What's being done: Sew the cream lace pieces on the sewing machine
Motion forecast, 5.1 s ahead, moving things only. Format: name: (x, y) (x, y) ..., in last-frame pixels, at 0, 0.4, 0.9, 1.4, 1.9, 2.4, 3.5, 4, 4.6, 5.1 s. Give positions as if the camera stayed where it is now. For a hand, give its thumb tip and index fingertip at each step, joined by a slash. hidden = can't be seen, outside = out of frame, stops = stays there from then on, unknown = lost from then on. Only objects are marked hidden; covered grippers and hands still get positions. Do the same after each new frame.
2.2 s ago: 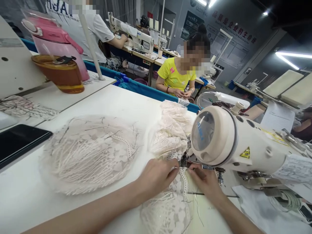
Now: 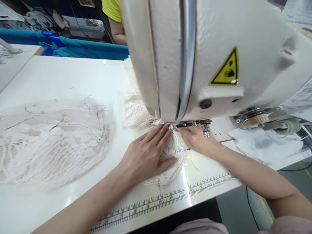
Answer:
cream lace piece: (169, 156) (169, 156) (167, 155) (165, 155) (157, 150) (155, 147) (161, 142) (162, 144) (159, 144) (161, 149)
left hand: (177, 159)/(173, 131) (177, 159)/(172, 131) (176, 162)/(171, 132) (175, 162)/(171, 131) (180, 187)/(169, 181) (166, 160)/(171, 165) (167, 161)/(169, 159) (158, 148)/(160, 153) (159, 143)/(153, 153) (160, 141)/(149, 154)
right hand: (183, 132)/(171, 127) (186, 132)/(173, 125) (188, 132)/(175, 127) (186, 132)/(172, 123) (184, 146)/(177, 154) (178, 170)/(175, 157) (179, 154)/(178, 156) stops

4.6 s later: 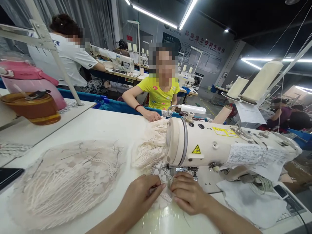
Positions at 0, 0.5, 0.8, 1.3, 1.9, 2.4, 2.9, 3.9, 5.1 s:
left hand: (163, 184)/(155, 194) (164, 182)/(153, 195) (164, 181)/(153, 194) (165, 209)/(164, 204) (160, 193)/(164, 204) (171, 203)/(167, 204) (160, 199)/(166, 205) (162, 197)/(166, 203) (167, 194)/(168, 200)

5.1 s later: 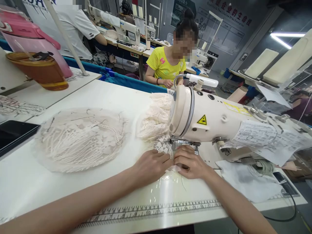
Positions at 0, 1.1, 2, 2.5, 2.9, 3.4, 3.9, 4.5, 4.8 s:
left hand: (166, 161)/(167, 166) (169, 164)/(166, 166) (167, 163)/(172, 158) (167, 161)/(173, 157) (168, 160)/(175, 156) (161, 156)/(167, 155) (164, 156)/(170, 149) (167, 157)/(173, 149) (167, 156)/(173, 148)
right hand: (176, 165)/(175, 166) (177, 164)/(174, 161) (177, 163)/(172, 161) (177, 159)/(174, 159) (177, 158)/(174, 157) (172, 160)/(167, 161) (174, 157)/(168, 157) (178, 152)/(173, 151) (179, 150)/(175, 149)

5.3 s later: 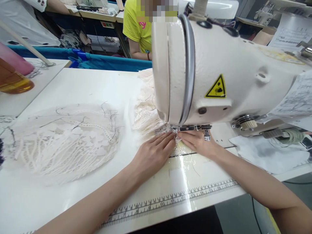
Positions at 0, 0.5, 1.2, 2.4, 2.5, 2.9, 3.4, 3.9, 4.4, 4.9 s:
left hand: (172, 145)/(176, 141) (169, 142)/(172, 140) (164, 143)/(173, 136) (172, 147)/(176, 135) (173, 147)/(177, 136) (166, 147)/(174, 137) (165, 143)/(171, 134) (165, 143)/(171, 134) (171, 144)/(172, 133) (169, 144)/(172, 132)
right hand: (183, 136)/(177, 136) (179, 141)/(171, 140) (178, 145)/(171, 149) (184, 139)/(176, 136) (184, 138)/(176, 135) (182, 140)/(174, 139) (180, 141)/(172, 141) (181, 141)/(171, 142) (181, 139)/(173, 139) (180, 136)/(177, 135)

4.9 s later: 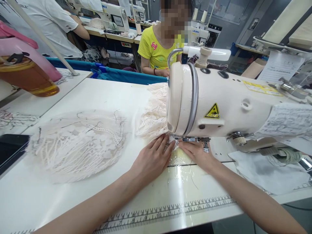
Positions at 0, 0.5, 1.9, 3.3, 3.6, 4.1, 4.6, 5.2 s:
cream lace piece: (165, 138) (163, 137) (164, 136) (159, 131) stops
cream lace piece: (78, 145) (78, 145) (78, 145) (76, 146) (69, 147) (67, 147) stops
left hand: (171, 153)/(174, 142) (168, 153)/(176, 145) (172, 152)/(173, 140) (90, 140)/(99, 136) (104, 150)/(101, 149) (80, 146)/(84, 146) (98, 154)/(102, 153) (100, 156)/(106, 154)
right hand: (181, 146)/(178, 145) (181, 147)/(178, 143) (181, 147)/(179, 142) (184, 146)/(183, 140) (184, 145)/(182, 140) (183, 143)/(180, 140) (184, 144)/(180, 142) (185, 144)/(180, 144)

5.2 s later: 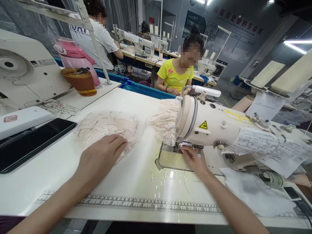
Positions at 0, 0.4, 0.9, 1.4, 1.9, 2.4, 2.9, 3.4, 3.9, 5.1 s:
cream lace piece: (107, 133) (164, 172) (166, 171) (165, 161) (165, 160) (165, 157) (164, 151) (162, 149) (163, 148) (167, 150)
left hand: (125, 144)/(126, 145) (177, 178)/(177, 177) (176, 165)/(178, 158) (175, 157)/(178, 149) (175, 157)/(179, 148) (175, 158)/(179, 149) (174, 162)/(175, 155) (150, 171)/(161, 168) (157, 149)/(158, 156) (159, 153)/(167, 156)
right hand: (184, 151)/(179, 150) (187, 152)/(180, 149) (185, 157)/(178, 158) (187, 156)/(178, 152) (187, 155)/(178, 151) (186, 156)/(179, 151) (181, 159)/(173, 155) (177, 162)/(170, 160) (175, 162)/(171, 160) (177, 160)/(175, 159)

